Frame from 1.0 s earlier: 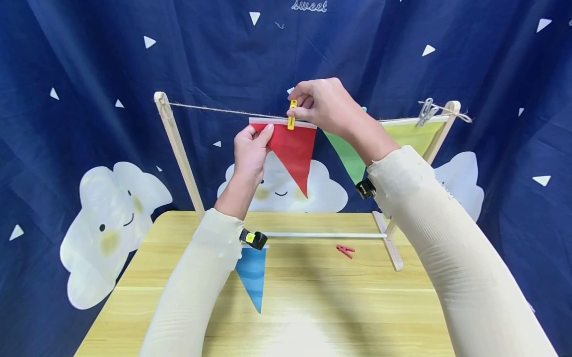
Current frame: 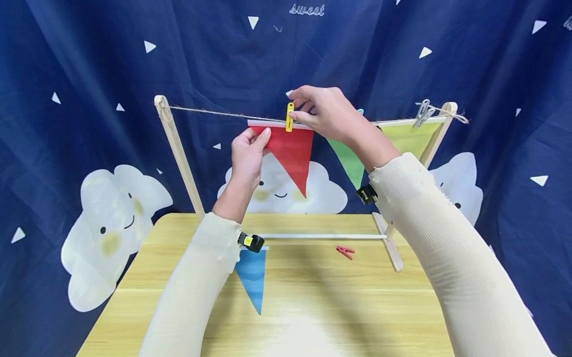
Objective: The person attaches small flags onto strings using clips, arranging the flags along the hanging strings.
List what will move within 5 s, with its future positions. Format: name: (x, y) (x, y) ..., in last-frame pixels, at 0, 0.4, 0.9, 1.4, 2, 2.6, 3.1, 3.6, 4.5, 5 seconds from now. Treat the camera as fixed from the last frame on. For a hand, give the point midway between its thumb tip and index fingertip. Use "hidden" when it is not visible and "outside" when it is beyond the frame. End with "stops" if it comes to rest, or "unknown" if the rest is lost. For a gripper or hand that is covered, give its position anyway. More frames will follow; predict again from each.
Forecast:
left hand: (268, 126) (265, 132) (258, 139) (257, 153) (265, 180) (275, 207) (274, 220) (268, 234) (251, 244) (245, 246)
right hand: (289, 106) (297, 108) (306, 112) (318, 136) (335, 173) (344, 202) (342, 221) (346, 237) (345, 252) (346, 255)

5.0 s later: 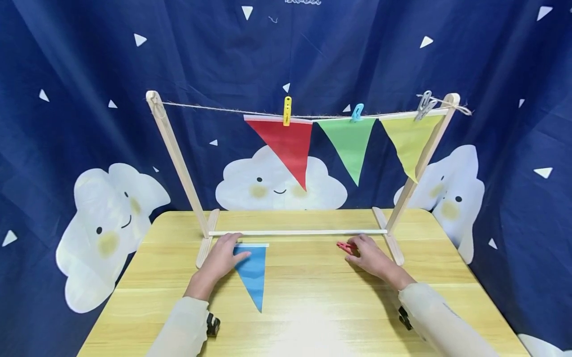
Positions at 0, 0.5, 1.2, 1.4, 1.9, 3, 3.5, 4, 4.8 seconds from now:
left hand: (244, 244) (237, 245) (232, 246) (232, 246) (233, 248) (233, 252) (233, 250) (235, 248) (233, 242)

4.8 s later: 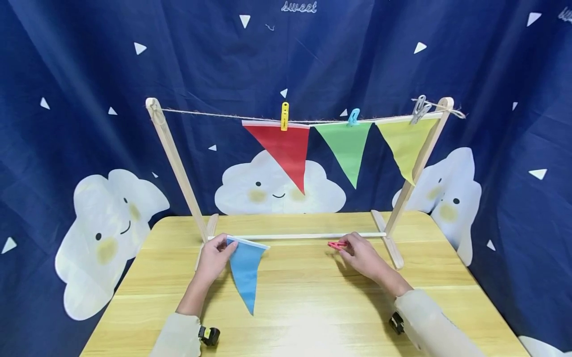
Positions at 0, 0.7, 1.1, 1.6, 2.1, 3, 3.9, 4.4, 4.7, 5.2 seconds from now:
blue triangular flag: (246, 266) (246, 257) (247, 250) (246, 241) (246, 234) (244, 221) (237, 203) (230, 190) (228, 184) (225, 174)
red clip: (337, 245) (329, 228) (329, 223) (326, 215) (320, 207) (311, 197) (299, 181) (293, 169) (289, 163) (275, 149)
left hand: (232, 246) (233, 238) (235, 234) (231, 227) (230, 219) (225, 203) (213, 182) (203, 169) (199, 164) (194, 153)
right hand: (339, 250) (331, 231) (331, 226) (329, 217) (323, 209) (312, 198) (301, 182) (297, 169) (292, 162) (278, 149)

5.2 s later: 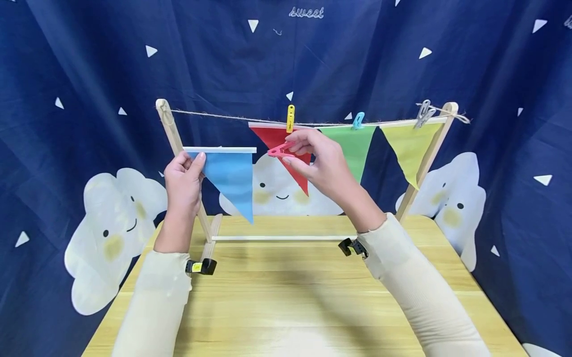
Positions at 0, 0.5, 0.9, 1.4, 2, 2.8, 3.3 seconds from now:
blue triangular flag: (231, 175) (228, 167) (227, 159) (225, 155) (225, 152) stops
red clip: (281, 151) (263, 136) (249, 117) (238, 106) (232, 105) (223, 109) (224, 111)
left hand: (201, 153) (198, 143) (194, 135) (192, 131) (193, 124) (192, 120) (193, 119)
right hand: (284, 151) (266, 134) (250, 113) (236, 101) (227, 98) (218, 101) (218, 103)

